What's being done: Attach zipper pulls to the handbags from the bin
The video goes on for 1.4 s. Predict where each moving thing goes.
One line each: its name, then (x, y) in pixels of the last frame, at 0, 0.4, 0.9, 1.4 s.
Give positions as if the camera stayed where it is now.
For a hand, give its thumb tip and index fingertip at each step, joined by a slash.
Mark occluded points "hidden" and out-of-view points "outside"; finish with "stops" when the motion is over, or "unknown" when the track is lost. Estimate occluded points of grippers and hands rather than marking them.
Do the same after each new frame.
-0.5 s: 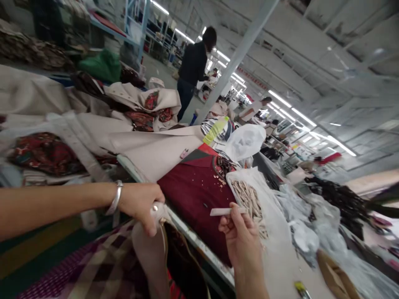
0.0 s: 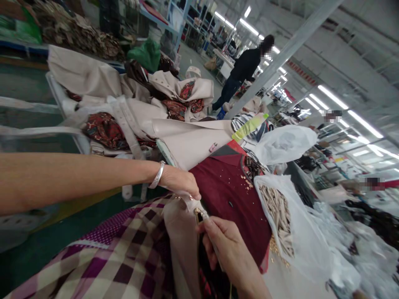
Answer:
beige handbag with patterned lining: (190, 249) (189, 246) (197, 238) (203, 233)
beige zipper pull strip: (205, 218) (200, 211) (214, 221) (229, 223)
left hand: (201, 202)/(187, 201) (197, 210)/(189, 207) (202, 200)/(191, 193) (228, 196)/(229, 191)
right hand: (205, 217)/(194, 236) (197, 210)/(193, 233) (214, 222)/(211, 241) (234, 223)/(226, 234)

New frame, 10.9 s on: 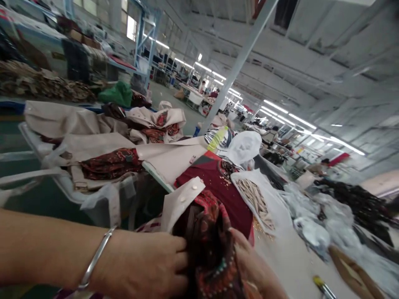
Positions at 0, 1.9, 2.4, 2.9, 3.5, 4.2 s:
beige handbag with patterned lining: (203, 241) hidden hidden (182, 227) (166, 228) (170, 225)
beige zipper pull strip: hidden hidden hidden (234, 193) (190, 205) (195, 209)
right hand: (219, 237)/(206, 224) (230, 206)/(229, 199) (255, 198)/(256, 204) (234, 190)/(236, 191) (180, 207)/(176, 206) (189, 203)/(181, 208)

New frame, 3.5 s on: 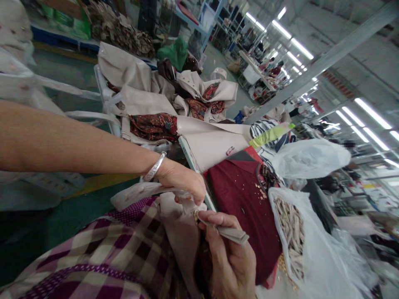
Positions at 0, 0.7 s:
right hand: (212, 225)/(206, 220) (223, 222)/(210, 222)

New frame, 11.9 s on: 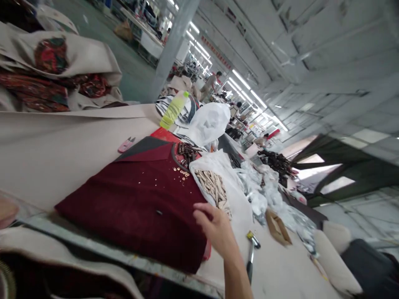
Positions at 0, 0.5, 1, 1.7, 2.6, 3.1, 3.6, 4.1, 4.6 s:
beige handbag with patterned lining: hidden hidden outside hidden hidden outside outside (87, 298) outside
beige zipper pull strip: hidden hidden (184, 217) hidden hidden outside outside (160, 289) outside
right hand: (198, 213)/(192, 211) (214, 194)/(215, 199) (184, 218)/(182, 212) unknown

